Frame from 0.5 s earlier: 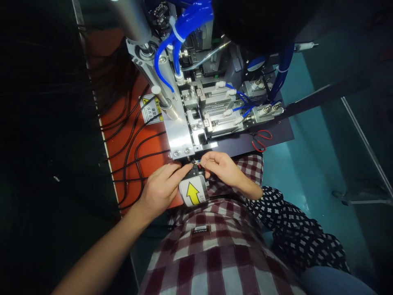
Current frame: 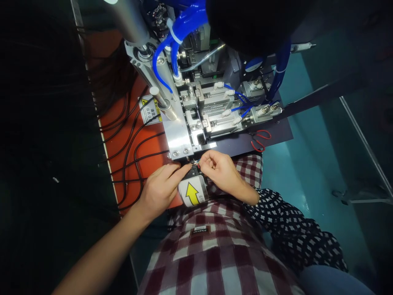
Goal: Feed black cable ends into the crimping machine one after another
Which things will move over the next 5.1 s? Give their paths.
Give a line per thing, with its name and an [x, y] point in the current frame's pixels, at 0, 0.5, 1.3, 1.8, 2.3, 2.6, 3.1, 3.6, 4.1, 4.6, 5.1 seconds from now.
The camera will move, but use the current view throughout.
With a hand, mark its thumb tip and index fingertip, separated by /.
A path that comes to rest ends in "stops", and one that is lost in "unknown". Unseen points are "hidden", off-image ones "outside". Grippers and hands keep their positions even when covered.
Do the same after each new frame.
right hand: [202, 164]/[201, 167] [201, 163]/[201, 165] [201, 161]/[201, 165] [201, 160]/[201, 165] [205, 157]/[205, 160] [200, 159]/[197, 157] [200, 158]/[201, 162] [201, 164]/[200, 166] [202, 162]/[202, 166] stops

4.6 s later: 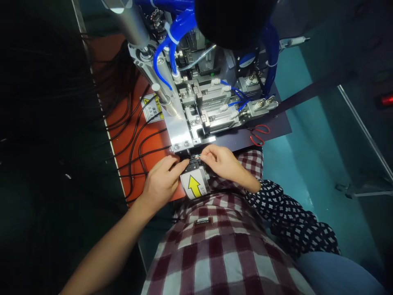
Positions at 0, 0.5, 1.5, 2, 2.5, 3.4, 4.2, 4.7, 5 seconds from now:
black cable: hidden hidden hidden hidden hidden hidden [169, 208] [171, 209] [183, 203]
left hand: [176, 167]/[189, 162] [179, 168]/[188, 162] [178, 169]/[183, 161] [177, 170]/[185, 162] [185, 169]/[194, 159] [167, 184]/[170, 165] [163, 223]/[175, 214] [158, 210]/[170, 196] [170, 207]/[179, 196]
right hand: [203, 156]/[203, 159] [198, 154]/[202, 157] [199, 156]/[202, 159] [200, 155]/[202, 160] [199, 154]/[201, 158] [205, 148]/[203, 154] [228, 152]/[226, 158] [206, 183]/[200, 187] [201, 207]/[200, 205]

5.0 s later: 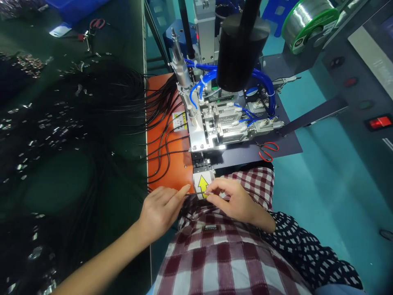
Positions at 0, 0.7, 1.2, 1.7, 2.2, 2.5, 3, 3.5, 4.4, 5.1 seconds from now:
black cable: [194, 193] [207, 183] [208, 177] [207, 174] [208, 174] [204, 176] [205, 177] [205, 178] [203, 173] [207, 177]
left hand: [183, 198]/[191, 187] [207, 185]/[206, 191] [204, 182]/[207, 180] [202, 179]/[207, 182] [202, 182]/[206, 178] [202, 180]/[203, 180] [203, 181]/[204, 181] [205, 178]/[203, 180] [203, 170]/[201, 175] [208, 178]/[207, 180]
right hand: [208, 197]/[207, 198] [211, 189]/[215, 184] [216, 173]/[219, 187] [210, 172]/[211, 174] [215, 175]/[213, 177] [216, 182]/[209, 178] [208, 177]/[210, 183] [207, 183]/[210, 189] [206, 174]/[206, 178] [210, 174]/[212, 178]

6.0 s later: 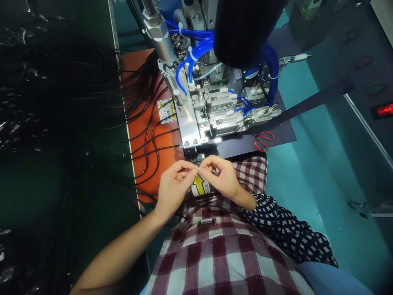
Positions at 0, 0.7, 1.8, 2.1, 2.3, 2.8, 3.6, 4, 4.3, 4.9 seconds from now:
black cable: [198, 169] [197, 169] [198, 171] [200, 174] [201, 173] [200, 158] stops
left hand: [199, 169]/[195, 171] [198, 169]/[194, 171] [198, 173]/[196, 173] [199, 174]/[197, 175] [200, 173]/[198, 172] [190, 163]/[200, 158] [191, 166]/[199, 158] [192, 165]/[200, 158] [192, 165]/[200, 158] [191, 163]/[195, 157]
right hand: [199, 169]/[201, 172] [199, 168]/[201, 171] [200, 171]/[204, 177] [201, 174]/[206, 178] [204, 171]/[208, 174] [206, 155]/[208, 159] stops

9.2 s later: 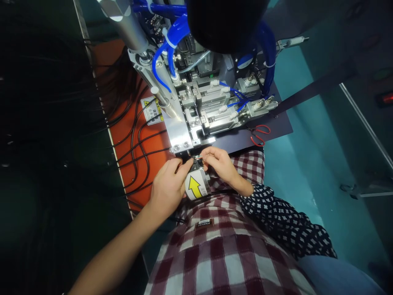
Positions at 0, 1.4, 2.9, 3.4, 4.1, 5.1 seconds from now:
black cable: [193, 159] [196, 158] [175, 166] hidden hidden hidden
black cable: hidden hidden hidden [164, 153] [173, 188] [196, 173]
left hand: [182, 170]/[192, 160] [182, 170]/[192, 159] [174, 185]/[168, 166] [162, 162]/[163, 145] [152, 200]/[158, 192] [191, 180]/[197, 177]
right hand: [201, 157]/[201, 158] [201, 150]/[201, 158] [207, 149]/[204, 154] [216, 150]/[214, 154] [204, 186]/[199, 179] [201, 174]/[206, 183]

